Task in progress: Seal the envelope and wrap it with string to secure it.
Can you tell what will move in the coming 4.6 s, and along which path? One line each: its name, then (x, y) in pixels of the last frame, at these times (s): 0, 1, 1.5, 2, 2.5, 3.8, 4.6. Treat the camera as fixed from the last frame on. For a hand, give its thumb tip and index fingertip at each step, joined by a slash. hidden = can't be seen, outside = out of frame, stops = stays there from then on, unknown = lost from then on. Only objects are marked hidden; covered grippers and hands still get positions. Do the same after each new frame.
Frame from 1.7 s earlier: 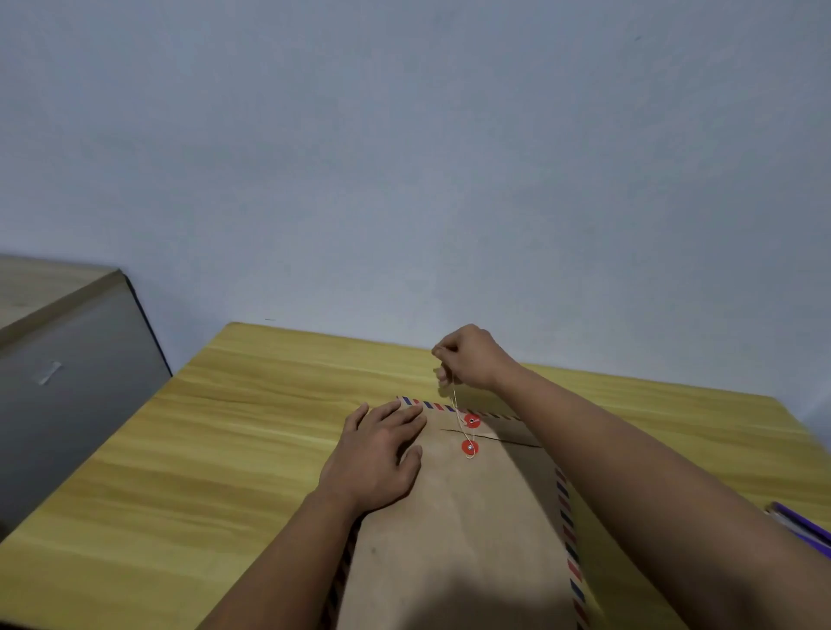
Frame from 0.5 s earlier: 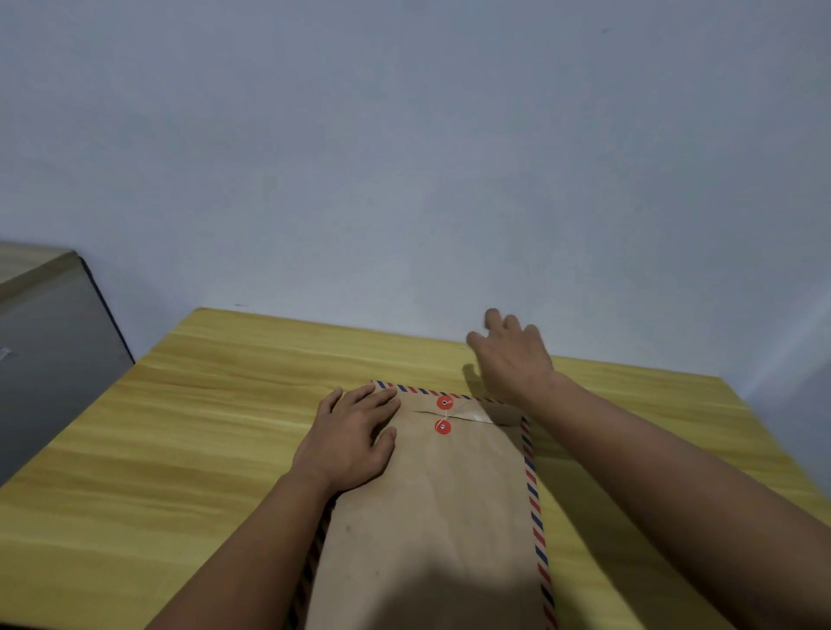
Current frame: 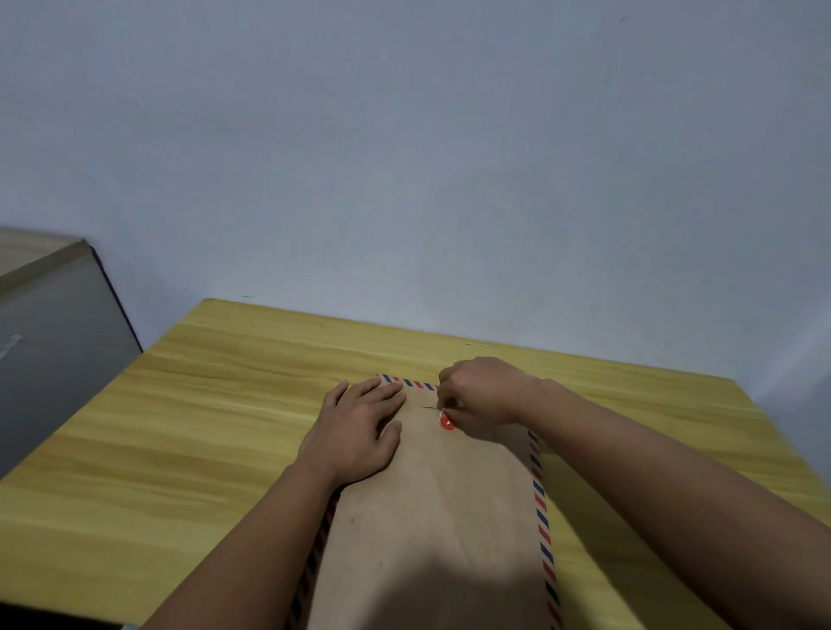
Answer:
thin white closure string: (445, 410) (465, 403) (470, 404) (475, 405) (462, 402) (451, 411) (452, 411)
right hand: (447, 407)/(449, 410) (479, 402)/(482, 410) (446, 406)/(441, 417) (473, 454)/(472, 464) (487, 389)/(486, 397) (452, 362)/(452, 369) (462, 435)/(467, 447)

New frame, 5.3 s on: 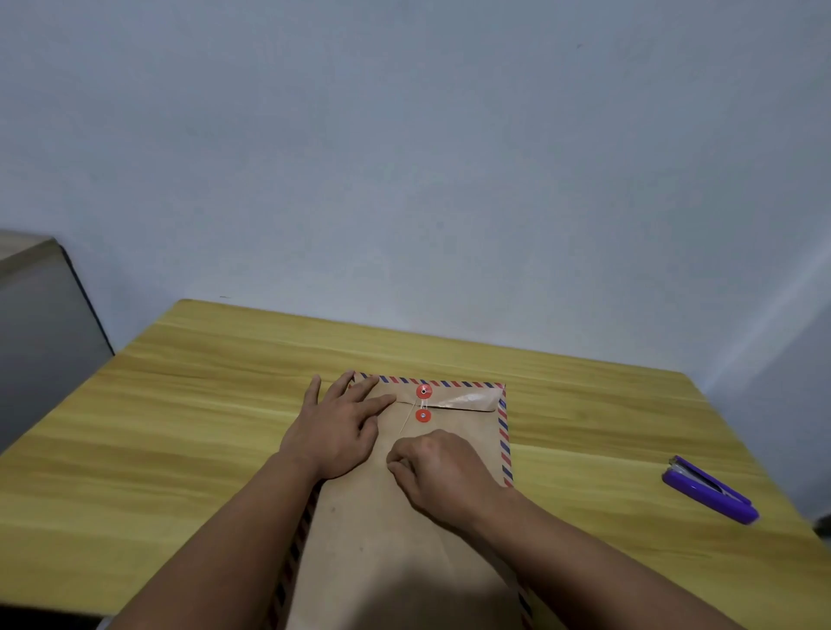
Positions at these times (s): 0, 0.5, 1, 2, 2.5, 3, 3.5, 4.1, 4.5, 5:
thin white closure string: (421, 410) (434, 434) (449, 425) (433, 418) (441, 446) (423, 406) (423, 406) (442, 419) (465, 405) (424, 404)
right hand: (392, 456)/(391, 464) (482, 476)/(485, 478) (491, 418)/(487, 409) (433, 428)/(445, 429) (433, 434)/(430, 422) (429, 431)/(415, 434) (416, 425)/(406, 424) (478, 420)/(466, 426) (454, 395)/(460, 393) (429, 380)/(420, 376)

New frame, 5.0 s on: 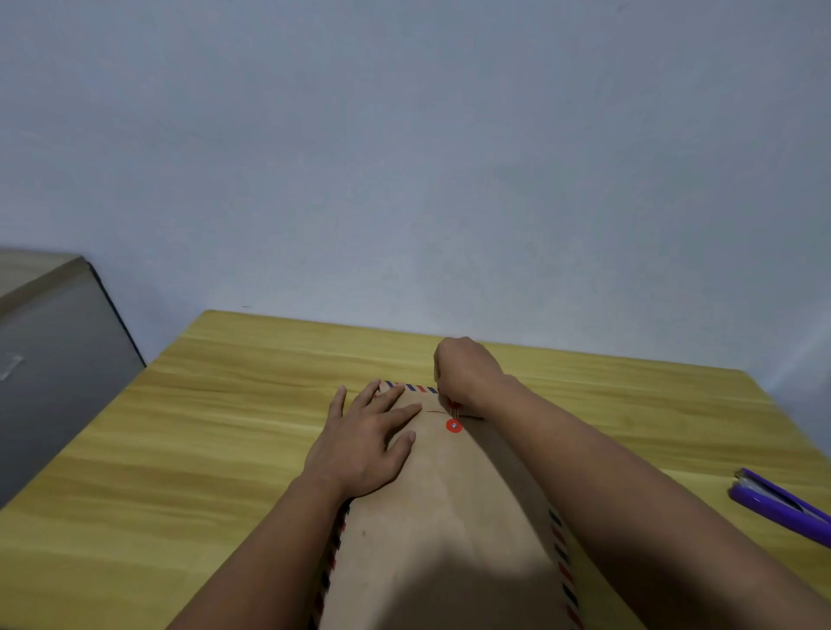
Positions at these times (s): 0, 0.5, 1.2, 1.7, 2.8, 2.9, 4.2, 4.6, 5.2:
brown envelope with striped border: (447, 507) (447, 507) (447, 507) (447, 507) (447, 507) (447, 507) (475, 492) (529, 571) (554, 512)
thin white closure string: (454, 413) (455, 413) (456, 414) (454, 415) (454, 414) (455, 414) (461, 411) (513, 370) hidden
left hand: (410, 430)/(419, 399) (411, 429)/(419, 401) (411, 430)/(418, 400) (411, 431)/(419, 400) (411, 429)/(420, 401) (411, 430)/(420, 401) (419, 434)/(419, 405) (654, 493)/(606, 358) (416, 318)/(452, 295)
right hand: (459, 387)/(449, 383) (460, 397)/(448, 398) (450, 438)/(444, 431) (468, 447)/(455, 442) (474, 392)/(467, 395) (480, 393)/(474, 392) (541, 407)/(561, 418) (570, 329)/(567, 346) (590, 388)/(596, 391)

